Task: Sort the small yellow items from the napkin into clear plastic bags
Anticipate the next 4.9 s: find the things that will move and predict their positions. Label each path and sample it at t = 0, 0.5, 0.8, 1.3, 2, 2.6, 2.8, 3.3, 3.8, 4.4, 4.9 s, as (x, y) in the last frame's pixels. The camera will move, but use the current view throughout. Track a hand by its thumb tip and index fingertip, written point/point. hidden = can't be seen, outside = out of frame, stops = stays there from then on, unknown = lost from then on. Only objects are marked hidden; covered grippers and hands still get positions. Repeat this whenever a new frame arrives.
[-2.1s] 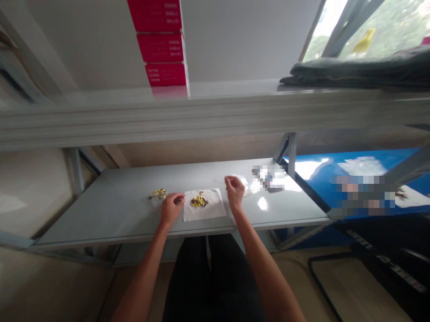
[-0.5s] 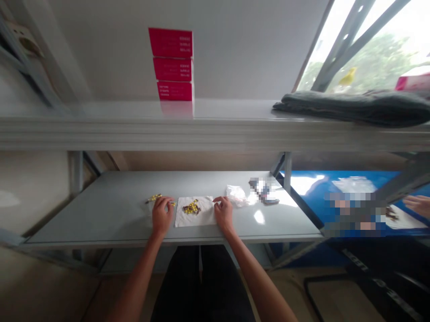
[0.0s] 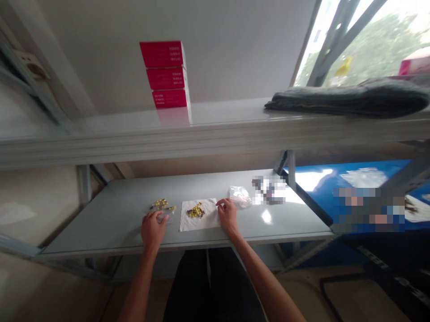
small clear plastic bag: (163, 216) (167, 211) (170, 208) (170, 209) (175, 212) (177, 211) (174, 213) (171, 204) (188, 203) (190, 205) (192, 203)
right hand: (221, 207)/(216, 206) (212, 208)/(205, 206) (177, 211)/(177, 208) (177, 208)/(173, 204) (180, 202)/(181, 206) (184, 206)/(180, 211) (181, 206)/(181, 211) (180, 198)/(182, 197) (195, 195)/(195, 199) (200, 204)/(203, 192) (201, 206)/(200, 198)

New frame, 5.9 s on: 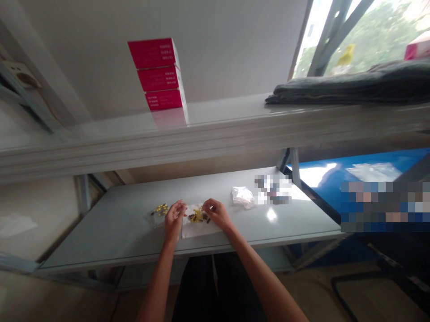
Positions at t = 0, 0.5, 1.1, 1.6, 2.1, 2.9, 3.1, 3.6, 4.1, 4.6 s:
small clear plastic bag: (193, 211) (195, 212) (234, 193) (229, 198) stops
small clear plastic bag: hidden hidden hidden (165, 221) (162, 220) (169, 217) (170, 217) (172, 219) (171, 213) (193, 207)
left hand: (186, 206)/(184, 201) (190, 211)/(189, 206) (188, 213)/(189, 210) (166, 221)/(168, 215) (163, 213)/(162, 214) (171, 215)/(171, 214) (173, 216)/(174, 217) (169, 218)/(170, 220) (164, 210)/(170, 203) (186, 206)/(183, 200)
right hand: (205, 208)/(203, 210) (204, 209)/(203, 210) (240, 193)/(235, 200) (230, 193)/(223, 209) (209, 196)/(211, 210) (172, 208)/(172, 211) (175, 210)/(174, 213) (179, 213)/(178, 209) (182, 202)/(177, 204) (203, 208)/(200, 201)

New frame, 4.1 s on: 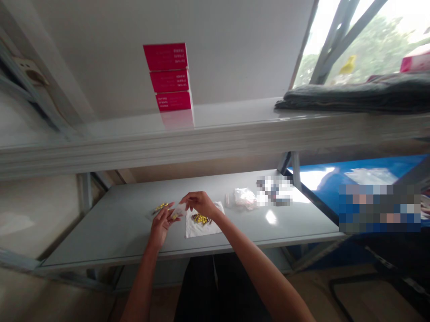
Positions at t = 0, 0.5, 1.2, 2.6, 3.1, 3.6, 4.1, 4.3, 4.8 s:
small clear plastic bag: (176, 212) (198, 207) (198, 207) (233, 197) (229, 194) stops
small clear plastic bag: hidden hidden hidden (166, 221) (158, 216) (165, 219) (170, 217) (171, 216) (177, 220)
left hand: (169, 209)/(174, 203) (191, 206)/(187, 199) (192, 200)/(191, 196) (166, 220)/(168, 220) (162, 211)/(162, 212) (167, 215)/(167, 214) (174, 214)/(171, 210) (177, 215)/(175, 216) (179, 217)/(179, 222)
right hand: (187, 201)/(182, 204) (208, 208)/(204, 201) (206, 208)/(204, 208) (243, 194)/(230, 199) (237, 194)/(227, 201) (172, 210)/(169, 213) (176, 208)/(174, 210) (176, 209)/(175, 212) (185, 216)/(183, 218)

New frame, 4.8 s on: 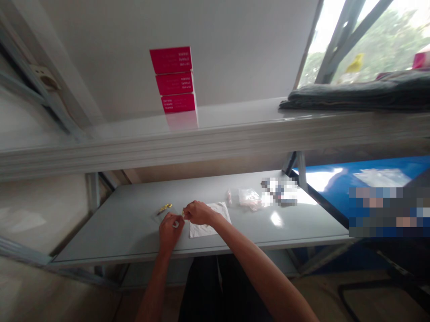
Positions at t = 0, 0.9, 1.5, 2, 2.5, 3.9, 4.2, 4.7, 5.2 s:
small clear plastic bag: (180, 220) (196, 209) (202, 207) (204, 209) (235, 192) (231, 197) (231, 196) (231, 196) hidden
left hand: (182, 217)/(182, 222) (190, 209)/(182, 199) (196, 199)/(196, 197) (200, 207)/(198, 206) (175, 217)/(176, 216) (165, 215)/(165, 214) (165, 216)/(165, 211) (168, 215)/(165, 215) (167, 214)/(168, 216)
right hand: (188, 216)/(187, 218) (206, 201)/(201, 203) (212, 208)/(210, 209) (212, 208)/(211, 208) (240, 192)/(236, 200) (233, 206)/(234, 199) (237, 202)/(235, 199) (241, 197)/(240, 197) (216, 199)/(215, 202)

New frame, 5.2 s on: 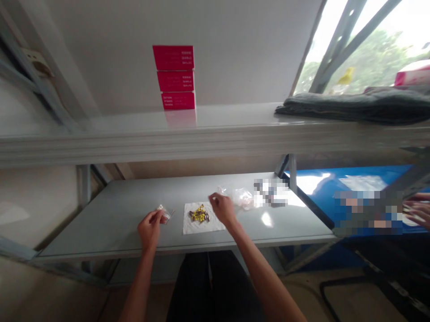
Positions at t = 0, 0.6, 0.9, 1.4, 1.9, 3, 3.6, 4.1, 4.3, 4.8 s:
small clear plastic bag: (163, 214) (167, 217) (169, 216) (164, 213) (191, 207) (194, 209) (196, 210) (198, 209) (197, 209) (221, 190)
left hand: (161, 211)/(162, 212) (169, 214)/(169, 214) (169, 216)/(168, 219) (158, 210)/(157, 207) (186, 202)/(189, 197) (187, 206)/(183, 199) (192, 209)/(189, 202) (193, 211)/(191, 207) stops
right hand: (211, 198)/(210, 200) (169, 214)/(173, 212) (175, 209)/(175, 209) (176, 204)/(171, 208) (197, 201)/(196, 201) (205, 207)/(203, 208) (205, 208)/(205, 209) (205, 208)/(205, 210) (206, 208)/(205, 209) (222, 194)/(219, 201)

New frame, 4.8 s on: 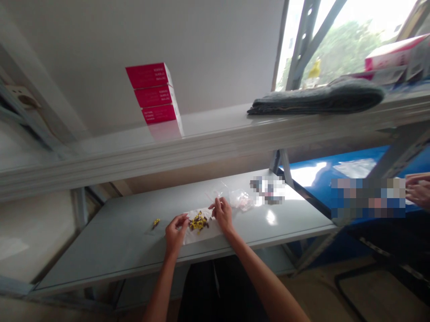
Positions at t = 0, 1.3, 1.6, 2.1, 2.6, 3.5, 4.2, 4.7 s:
small clear plastic bag: (155, 224) (157, 228) (158, 232) (156, 234) (159, 235) (155, 236) (158, 226) (177, 214)
left hand: (189, 219)/(187, 215) (161, 229)/(156, 226) (163, 230)/(157, 232) (159, 231)/(153, 237) (163, 229)/(156, 230) (158, 232)/(153, 237) (156, 224)/(153, 218) (180, 214)/(173, 208)
right hand: (216, 198)/(215, 206) (162, 223)/(165, 224) (166, 225)/(166, 226) (164, 224)/(165, 224) (165, 226)/(167, 225) (159, 234)/(160, 230) (163, 217)/(155, 217) (195, 212)/(192, 206)

